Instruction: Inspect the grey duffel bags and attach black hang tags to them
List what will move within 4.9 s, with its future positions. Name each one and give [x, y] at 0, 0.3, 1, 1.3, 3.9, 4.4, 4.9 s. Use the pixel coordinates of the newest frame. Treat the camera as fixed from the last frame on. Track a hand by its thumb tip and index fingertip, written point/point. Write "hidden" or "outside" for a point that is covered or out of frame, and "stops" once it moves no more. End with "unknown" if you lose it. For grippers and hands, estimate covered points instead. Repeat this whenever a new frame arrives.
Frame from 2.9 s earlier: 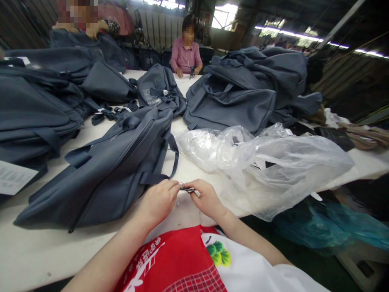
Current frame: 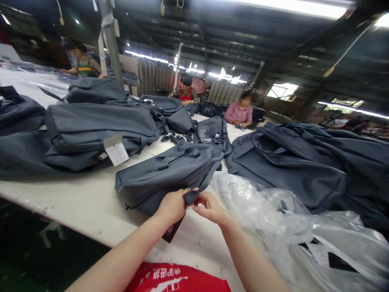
grey duffel bag: [167, 174] [168, 175] [168, 176] [165, 178] [209, 195] [175, 82] [158, 101]
black hang tag set: [173, 230] [171, 230] [176, 217] [176, 218] hidden [128, 35] [159, 98]
left hand: [186, 201]/[189, 196] [184, 198]/[189, 200] [191, 193]/[188, 209] [190, 193]/[188, 206] [194, 181]/[188, 188] [164, 66]/[158, 72] [168, 174]/[165, 166]
right hand: [192, 206]/[190, 202] [189, 197]/[183, 192] [189, 194]/[188, 200] [189, 193]/[190, 196] unknown

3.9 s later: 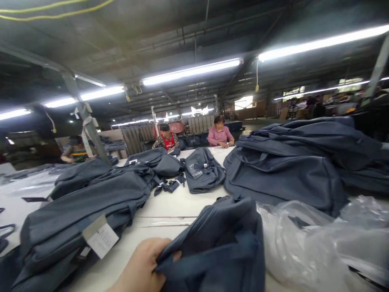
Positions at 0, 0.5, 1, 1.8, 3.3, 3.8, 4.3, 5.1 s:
grey duffel bag: [219, 247] [149, 141] [144, 159] stops
black hang tag set: hidden [103, 126] [140, 157] stops
grey duffel bag: [203, 170] [203, 170] [203, 170] [203, 170] [200, 172] [202, 196] stops
folded grey shoulder straps: [167, 187] [167, 187] [167, 187] [167, 189] [242, 258] stops
left hand: [177, 250]/[175, 262] [129, 141]/[127, 146] [168, 238]/[162, 228] [171, 240]/[169, 230] unknown

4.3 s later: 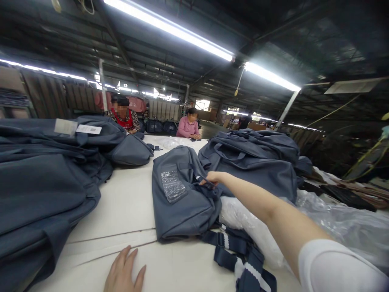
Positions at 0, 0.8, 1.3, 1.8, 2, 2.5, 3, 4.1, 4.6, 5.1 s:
grey duffel bag: [184, 193] [183, 193] [176, 189] [165, 189] [164, 201] outside outside outside outside outside
left hand: [137, 265]/[133, 251] [137, 264]/[134, 251] [164, 287]/[159, 260] [163, 280]/[158, 257] outside/[148, 287] outside outside outside outside outside
right hand: [200, 181]/[204, 183] [203, 183]/[205, 184] [195, 169]/[197, 170] [196, 168]/[195, 172] [193, 173]/[186, 178] outside outside outside outside outside

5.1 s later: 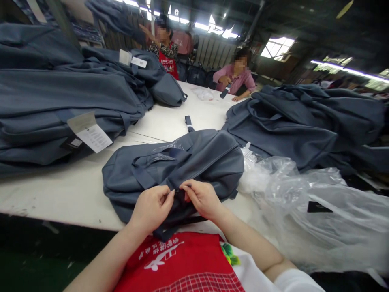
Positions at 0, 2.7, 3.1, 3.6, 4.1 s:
grey duffel bag: [175, 174] [175, 165] [173, 175] [170, 191] [170, 200]
folded grey shoulder straps: hidden [247, 167] [209, 166] [144, 164] [144, 156]
left hand: [173, 192]/[164, 204] [120, 134]/[123, 139] [130, 150]/[135, 155] [112, 158]/[117, 171] [91, 203]/[82, 194]
right hand: [184, 187]/[180, 190] [259, 163]/[260, 164] unknown

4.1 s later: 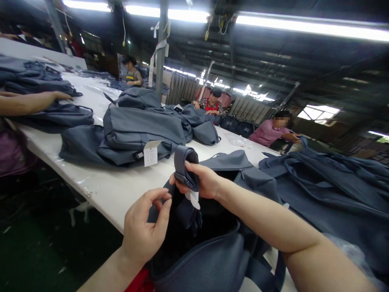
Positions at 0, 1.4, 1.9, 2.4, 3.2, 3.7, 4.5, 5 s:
grey duffel bag: [222, 227] [213, 218] [211, 220] [209, 214] [211, 213] [213, 211] [209, 215] [209, 213]
folded grey shoulder straps: [188, 182] hidden [163, 280] [164, 262] [159, 250] [163, 249] [144, 251] hidden
left hand: [165, 205]/[165, 196] [160, 250]/[143, 275] [148, 252]/[133, 285] [160, 242]/[156, 266] [155, 236]/[154, 269] [159, 263]/[160, 256] [139, 242]/[145, 232] [137, 245]/[138, 243]

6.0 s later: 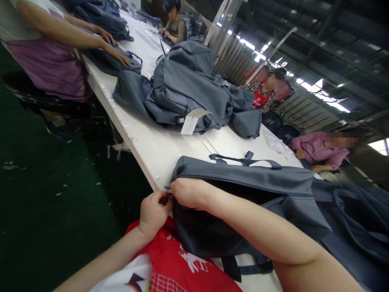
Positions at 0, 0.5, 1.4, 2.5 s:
grey duffel bag: [243, 207] [241, 205] [247, 202] [262, 204]
folded grey shoulder straps: hidden hidden [213, 216] [258, 218]
left hand: [171, 198]/[170, 198] [171, 199]/[170, 201] [214, 167]/[205, 163] unknown

